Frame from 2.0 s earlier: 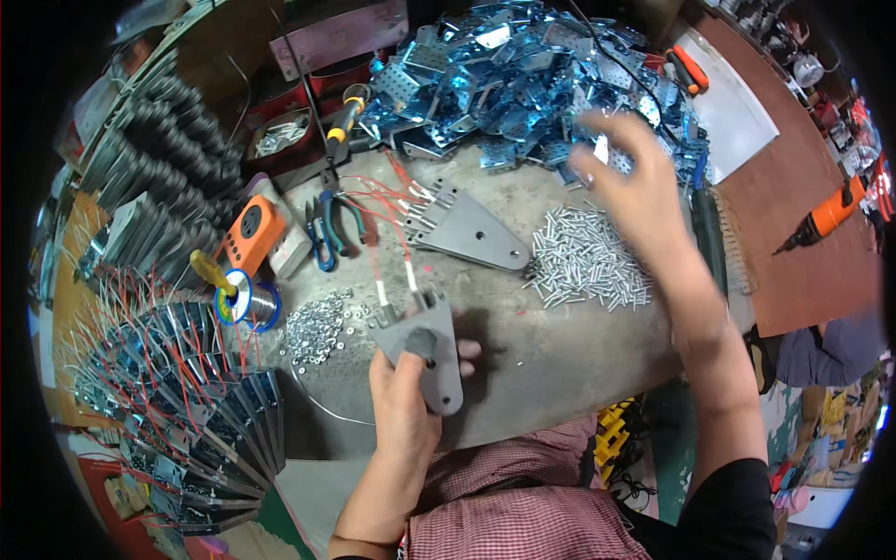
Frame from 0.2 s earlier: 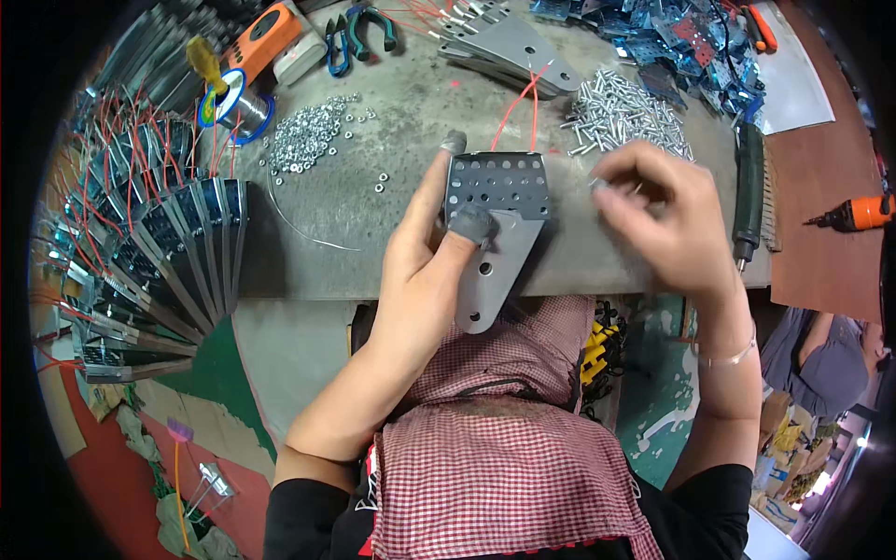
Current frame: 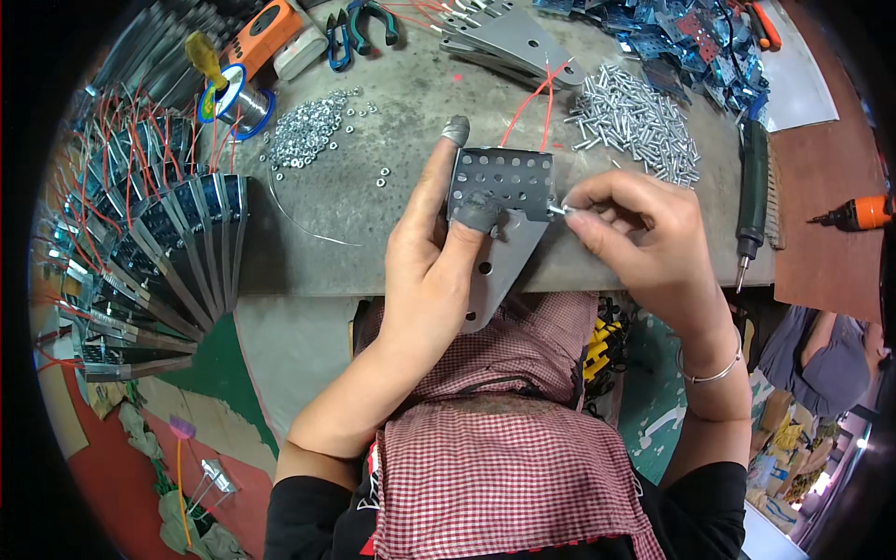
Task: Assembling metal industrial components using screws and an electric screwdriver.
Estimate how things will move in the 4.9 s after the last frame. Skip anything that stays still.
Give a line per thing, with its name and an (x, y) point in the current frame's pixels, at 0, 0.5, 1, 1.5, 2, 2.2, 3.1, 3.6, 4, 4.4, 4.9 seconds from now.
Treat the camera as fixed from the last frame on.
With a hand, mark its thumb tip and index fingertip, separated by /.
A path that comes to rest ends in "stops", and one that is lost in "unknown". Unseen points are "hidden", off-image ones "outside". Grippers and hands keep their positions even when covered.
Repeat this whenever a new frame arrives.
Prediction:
grey triangular plate with red wires: (497, 252) (508, 262) (527, 271) (501, 231) (520, 228) (531, 213) (544, 222) (512, 220) (503, 224) (518, 229) (503, 228)
dark green electric screwdriver: (753, 186) (753, 186) (753, 186) (753, 186) (753, 186) (753, 186) (753, 186) (753, 186) (753, 186) (757, 193) (742, 206)
perforated blue metal bracket: (503, 183) (520, 189) (526, 191) (490, 165) hidden hidden (553, 156) (529, 163) (508, 164) (526, 168) (514, 162)
silver screw: hidden hidden (521, 214) hidden hidden hidden hidden hidden hidden hidden (499, 191)
small silver nut: (381, 182) (381, 182) (381, 182) (381, 182) (381, 182) (381, 182) (381, 182) (381, 182) (381, 182) (381, 182) (427, 186)
left hand: (487, 209)/(453, 142) (501, 226)/(480, 163) (528, 251)/(508, 185) (485, 240)/(467, 158) (669, 75)/(676, 74) (671, 71)/(676, 70) (462, 148)/(464, 119) (454, 177)/(446, 138) (498, 239)/(481, 175) (515, 252)/(492, 187) (374, 213)/(374, 188)
right hand: (579, 224)/(582, 208) (562, 237)/(572, 224) (556, 227)/(545, 209) (504, 283)/(551, 171) (509, 256)/(568, 168) (519, 246)/(580, 162) (519, 242)/(569, 162) (486, 255)/(540, 169) (475, 286)/(522, 165) (747, 206)/(770, 185) (804, 188)/(771, 141)

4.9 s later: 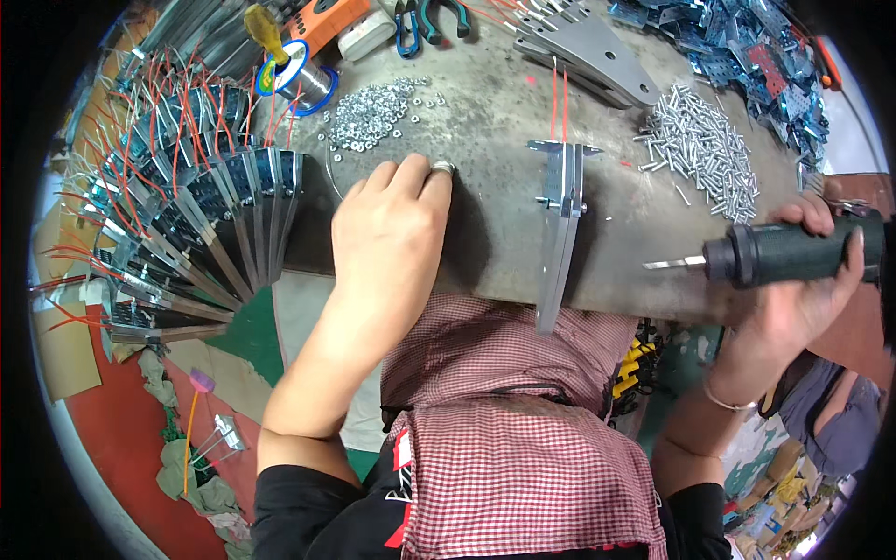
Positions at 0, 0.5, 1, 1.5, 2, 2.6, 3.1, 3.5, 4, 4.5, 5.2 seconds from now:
grey triangular plate with red wires: (560, 241) (559, 242) (558, 245) (556, 248) (537, 253) (563, 209) (567, 203) (565, 204) (562, 206) (561, 210) (381, 213)
dark green electric screwdriver: (791, 252) (722, 227) (712, 229) (715, 236) (705, 228) (721, 231) (714, 234) (709, 232) (708, 237) (710, 242) (793, 230)
perforated blue metal bracket: (578, 175) (576, 176) (574, 185) (566, 188) (540, 186) (585, 265) (588, 259) (585, 258) (580, 262) (574, 275) (409, 180)
perforated blue metal bracket: (554, 174) (552, 173) (551, 177) (550, 182) (518, 186) (559, 270) (564, 261) (563, 260) (559, 268) (551, 281) hidden
small silver nut: (489, 190) (538, 203) (551, 211) hidden hidden hidden hidden hidden hidden hidden hidden
small silver nut: (448, 168) (448, 168) (448, 168) (448, 168) (448, 168) (448, 168) (504, 197) (552, 225) (554, 231) hidden hidden
left hand: (432, 207)/(435, 183) (504, 219)/(501, 191) (533, 218)/(529, 194) (538, 225)/(525, 214) (540, 244)/(512, 195) (502, 281)/(545, 260) (437, 181)/(437, 177) (529, 237)/(527, 213) (533, 243)/(533, 216) (525, 257)/(533, 233) (380, 250)/(379, 177)
right hand: (851, 244)/(827, 190) (792, 226)/(768, 204) (784, 225)/(761, 206) (789, 238)/(767, 209) (777, 219)/(751, 196) (789, 225)/(766, 200) (781, 227)/(755, 208) (778, 224)/(753, 211) (780, 226)/(756, 208) (784, 233)/(758, 207) (745, 142)/(742, 111)

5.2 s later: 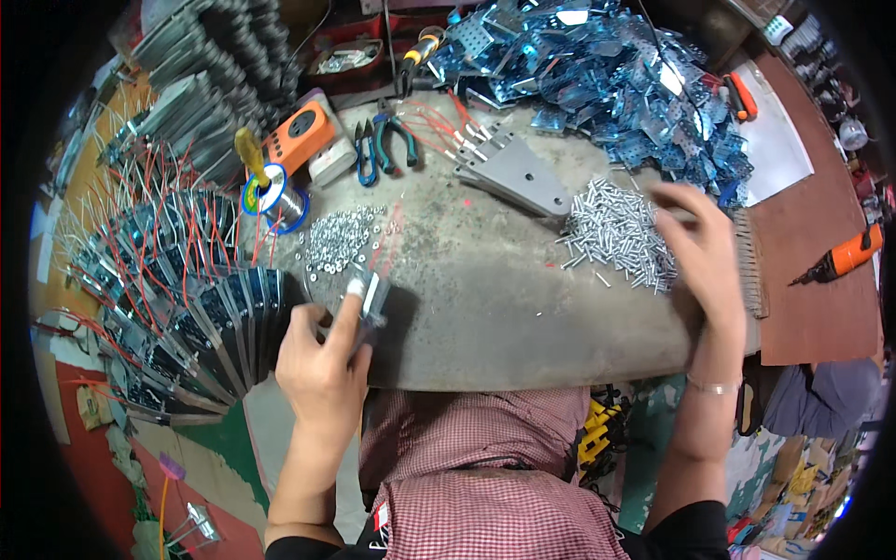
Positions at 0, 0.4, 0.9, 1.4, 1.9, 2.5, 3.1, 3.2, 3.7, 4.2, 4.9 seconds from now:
grey triangular plate with red wires: (518, 171) (518, 171) (490, 149) (449, 361) (489, 384) (509, 350) (509, 350) (507, 353) (502, 360) (501, 359) (525, 368)
perforated blue metal bracket: hidden (555, 121) (655, 225) (535, 392) (509, 346) (511, 294) (509, 294) (508, 297) (503, 301) (501, 305) (525, 307)
silver screw: hidden hidden hidden hidden hidden hidden hidden hidden hidden (581, 255) (557, 333)
left hand: (356, 355)/(355, 297) (381, 355)/(375, 296) (534, 200)/(553, 174) (439, 378)/(410, 343) (501, 361)/(489, 312) (481, 319)/(498, 289) (477, 331)/(489, 292) (475, 329)/(489, 295) (473, 335)/(491, 302) (472, 338)/(486, 300) (507, 336)/(516, 311)
right hand: (660, 217)/(656, 189) (563, 126)/(566, 124) (660, 220)/(658, 213) (562, 392)/(574, 374) (576, 335)/(586, 306) (586, 258)/(592, 244) (583, 256)/(592, 244) (585, 254)/(592, 242) (590, 271)/(597, 256) (587, 274)/(587, 258) (579, 339)/(572, 329)

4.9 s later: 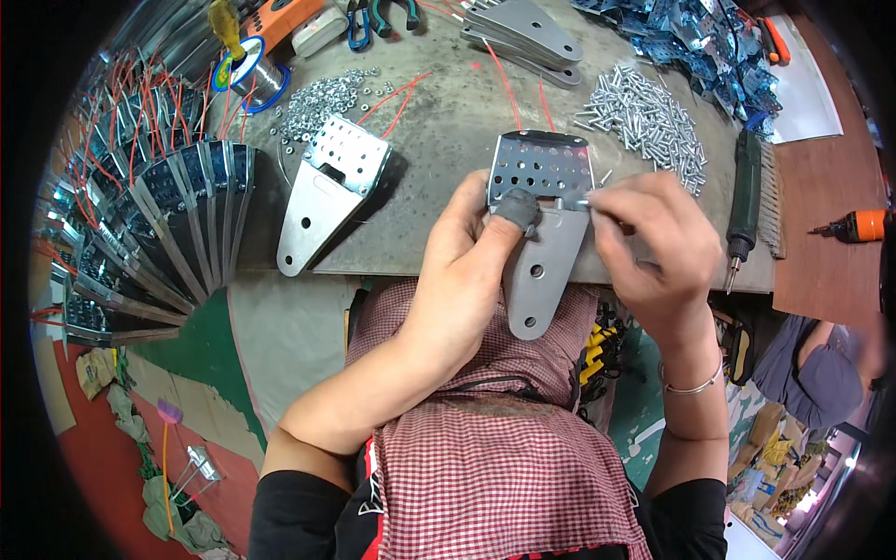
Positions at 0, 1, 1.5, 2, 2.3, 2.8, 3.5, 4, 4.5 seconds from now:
grey triangular plate with red wires: (540, 245) (579, 207) (555, 216) (556, 218) (559, 223) (555, 219) (546, 216) (558, 225) (540, 223)
dark green electric screwdriver: (743, 196) (743, 196) (743, 196) (743, 196) (743, 196) (743, 196) (743, 196) (749, 195) (692, 201)
perforated blue metal bracket: (542, 169) (587, 169) (577, 175) (582, 172) (583, 171) (582, 162) (558, 162) (571, 164) (560, 160)
perforated blue metal bracket: hidden hidden hidden outside (532, 208) (543, 155) (535, 157) (546, 162) (539, 155)
left hand: (520, 201)/(530, 177) (561, 229)/(558, 158) outside outside (506, 215)/(530, 155) (500, 144)/(508, 111) (549, 231)/(538, 161) (557, 233)/(546, 169) (554, 230)/(534, 162)
right hand: (606, 216)/(601, 198) (542, 252)/(597, 159) (548, 247)/(602, 170) (555, 242)/(610, 171) (552, 241)/(603, 170) (539, 234)/(593, 162) (572, 264)/(612, 166) (756, 192)/(757, 179) (755, 193)/(734, 171)

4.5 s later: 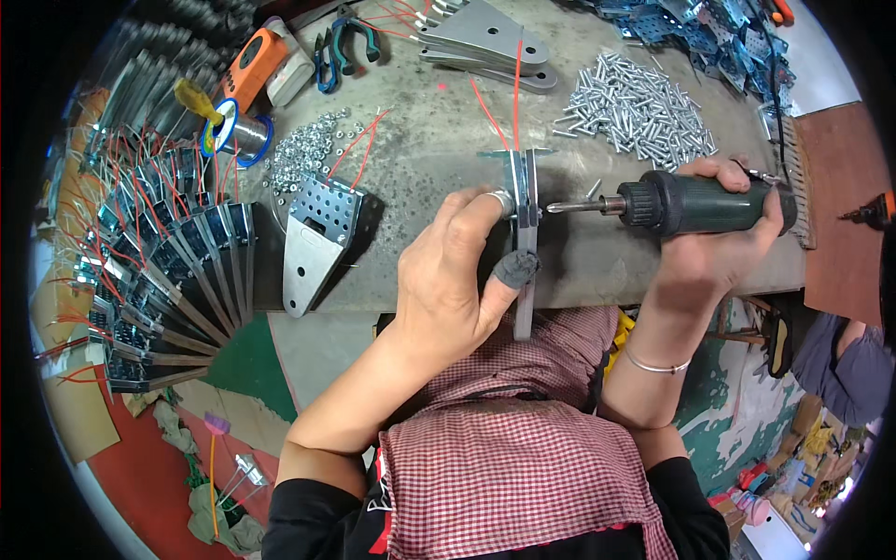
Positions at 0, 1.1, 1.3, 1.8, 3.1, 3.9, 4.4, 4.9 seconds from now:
grey triangular plate with red wires: (528, 249) (533, 250) (538, 249) (534, 249) (534, 249) (535, 254) (527, 261) (513, 262)
dark green electric screwdriver: (700, 204) (692, 211) (692, 214) (692, 209) (689, 201) (695, 215) stops
perforated blue metal bracket: (535, 185) (538, 188) (546, 186) (546, 183) (546, 183) (546, 189) (538, 198) (510, 198)
perforated blue metal bracket: (515, 179) (515, 182) (523, 185) (521, 182) (521, 182) (521, 185) (521, 193) (484, 204)
left hand: (532, 263)/(499, 197) (537, 268)/(512, 199) (527, 259)/(499, 194) (338, 121)/(344, 105) (421, 239)/(424, 225) (493, 243)/(492, 207) (482, 247)/(491, 227) (521, 269)/(473, 206)
right hand: (772, 189)/(746, 164) (762, 197)/(736, 175) (759, 199)/(732, 171) (755, 195)/(730, 168) (756, 190)/(729, 169) (765, 201)/(738, 182) (776, 219)/(750, 197) (766, 214)/(735, 185)

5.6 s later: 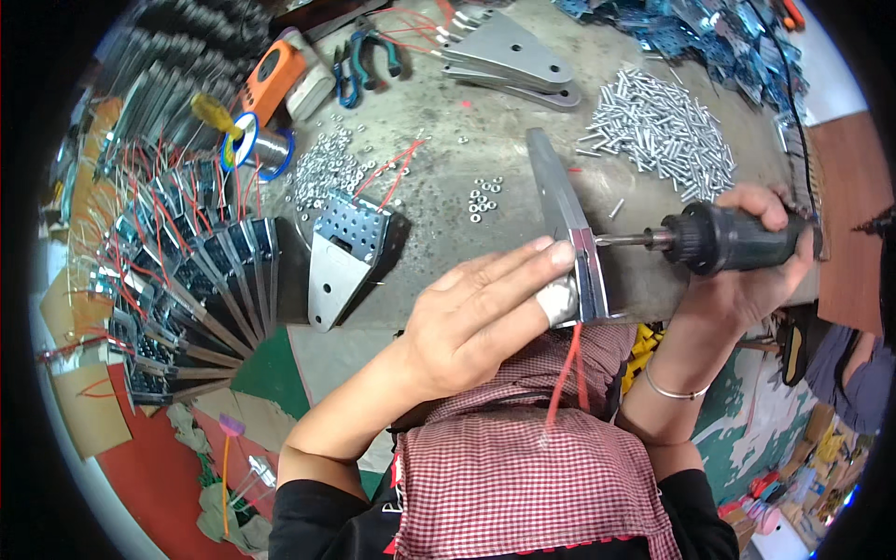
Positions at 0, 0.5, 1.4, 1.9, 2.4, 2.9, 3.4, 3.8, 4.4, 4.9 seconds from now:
dark green electric screwdriver: (735, 238) (724, 231) (718, 227) (717, 230) stops
perforated blue metal bracket: (594, 277) (588, 270) (588, 270) (584, 275) (572, 280) stops
small silver nut: (475, 218) hidden hidden (546, 249) (539, 252) (540, 255) (545, 253) hidden hidden hidden
left hand: (526, 317)/(552, 287) (464, 273)/(471, 234) (439, 266)/(458, 243) (530, 255)/(527, 234) (530, 257)/(524, 239) (533, 263)/(524, 238) (521, 268)/(524, 238) (525, 260)/(523, 234) (517, 271)/(525, 239) (508, 270)/(527, 241)
right hand: (804, 227)/(779, 205) (786, 217)/(761, 192) (781, 208)/(756, 193) (785, 215)/(760, 199) (784, 216)/(756, 195) (785, 216)/(756, 194) (783, 217)/(757, 188) (787, 220)/(760, 193) stops

